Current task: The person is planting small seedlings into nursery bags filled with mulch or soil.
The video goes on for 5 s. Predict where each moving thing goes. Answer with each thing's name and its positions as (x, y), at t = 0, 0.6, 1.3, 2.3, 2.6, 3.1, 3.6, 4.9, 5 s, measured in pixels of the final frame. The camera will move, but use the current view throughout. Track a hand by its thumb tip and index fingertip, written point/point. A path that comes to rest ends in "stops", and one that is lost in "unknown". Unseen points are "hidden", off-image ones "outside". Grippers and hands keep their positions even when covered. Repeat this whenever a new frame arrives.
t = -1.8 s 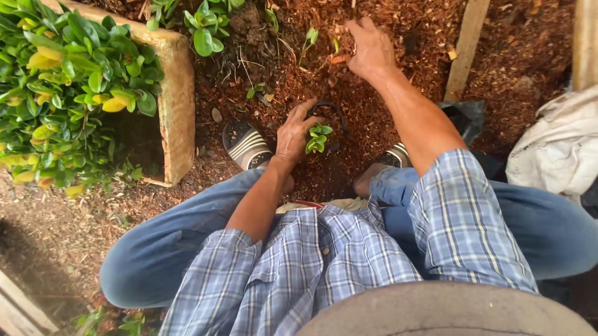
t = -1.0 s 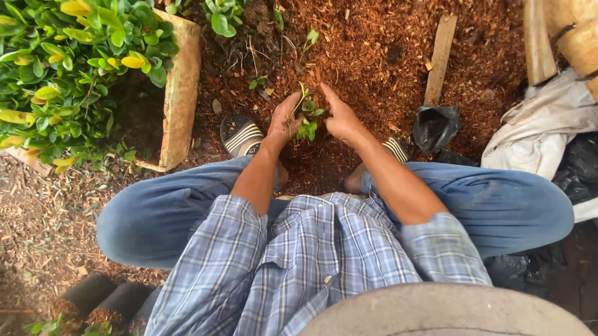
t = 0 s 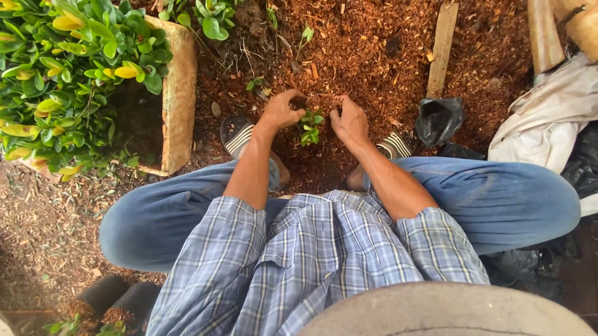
black nursery bag with green seedling: (313, 121) (312, 121) (316, 125) (319, 113) (320, 111) (318, 122) (324, 122) (322, 123) (323, 114)
left hand: (304, 113)/(303, 96) (304, 98)/(305, 97) (307, 100)/(306, 97) (320, 114)/(313, 97) (315, 113)/(313, 98) (314, 132)/(307, 92) (309, 105)/(298, 103) stops
right hand: (335, 112)/(339, 104) (324, 110)/(312, 97) (328, 117)/(319, 109) (341, 106)/(345, 83) (330, 126)/(331, 97) (329, 133)/(337, 109) (342, 128)/(349, 90) (343, 131)/(326, 110) (343, 134)/(323, 112)

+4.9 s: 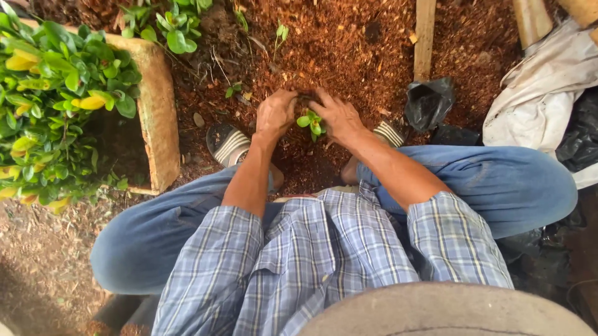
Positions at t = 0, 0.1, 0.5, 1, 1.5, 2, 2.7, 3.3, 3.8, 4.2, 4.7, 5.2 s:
left hand: (292, 98)/(295, 93) (292, 99)/(296, 93) (302, 129)/(320, 106) (309, 132)/(314, 120) (294, 123)/(302, 102) (293, 106)/(295, 92) (298, 103)/(290, 91) (295, 100)/(293, 85) (291, 98)/(294, 92) (301, 107)/(303, 84) (293, 111)/(298, 93) (294, 104)/(293, 93)
right hand: (329, 122)/(310, 102) (330, 124)/(308, 104) (333, 94)/(309, 80) (324, 109)/(321, 84) (332, 111)/(321, 79) (359, 112)/(346, 100) (338, 119)/(321, 91) (325, 120)/(322, 89) (330, 117)/(307, 100) (353, 101)/(334, 90) (332, 96)/(309, 89) (313, 107)/(296, 100)

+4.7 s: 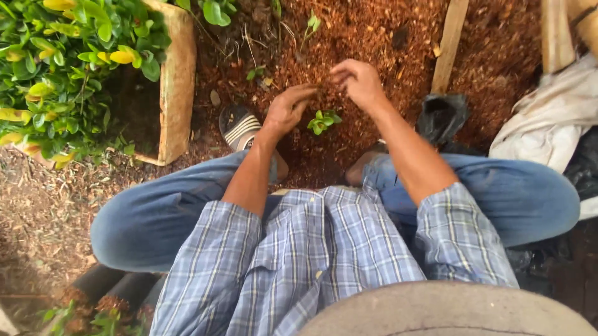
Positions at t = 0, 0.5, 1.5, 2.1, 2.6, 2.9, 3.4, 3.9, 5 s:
black nursery bag with green seedling: (325, 111) (323, 109) (320, 103) (319, 112) (326, 84) (319, 71) (82, 174) (184, 298) (226, 329)
left hand: (306, 103)/(313, 86) (307, 96)/(307, 86) (302, 98)/(296, 93) (303, 94)/(298, 92) (312, 83)/(300, 83) (305, 77)/(301, 59) (111, 198)/(113, 184) (188, 314)/(189, 294) (231, 305)/(220, 297)
right hand: (348, 94)/(326, 83) (327, 102)/(311, 92) (344, 101)/(335, 87) (333, 108)/(316, 101) (343, 57)/(333, 75) (358, 67)/(344, 80) (350, 122)/(350, 118) (358, 128)/(362, 121) (345, 139)/(338, 123)

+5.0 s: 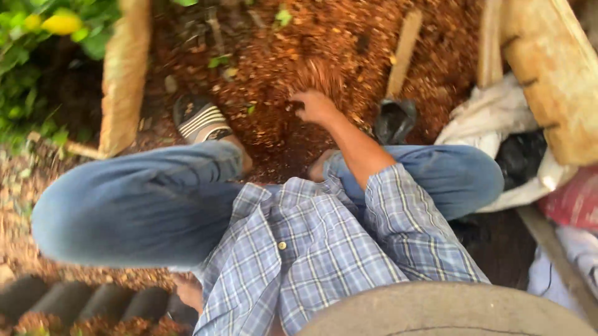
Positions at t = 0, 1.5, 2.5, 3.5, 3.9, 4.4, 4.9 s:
empty black plastic nursery bag: hidden hidden hidden hidden (477, 149) (520, 121) (421, 62)
left hand: (187, 287)/(174, 282) (55, 140)/(45, 125) (230, 127)/(217, 102) (226, 57)/(216, 31) (268, 87)/(260, 75) (425, 103)/(437, 64) (396, 56)/(394, 45)
right hand: (299, 114)/(292, 99) (427, 161)/(426, 141) (307, 48)/(298, 37) (430, 142)/(434, 133) (502, 143)/(511, 133) (549, 104)/(565, 90) (434, 50)/outside

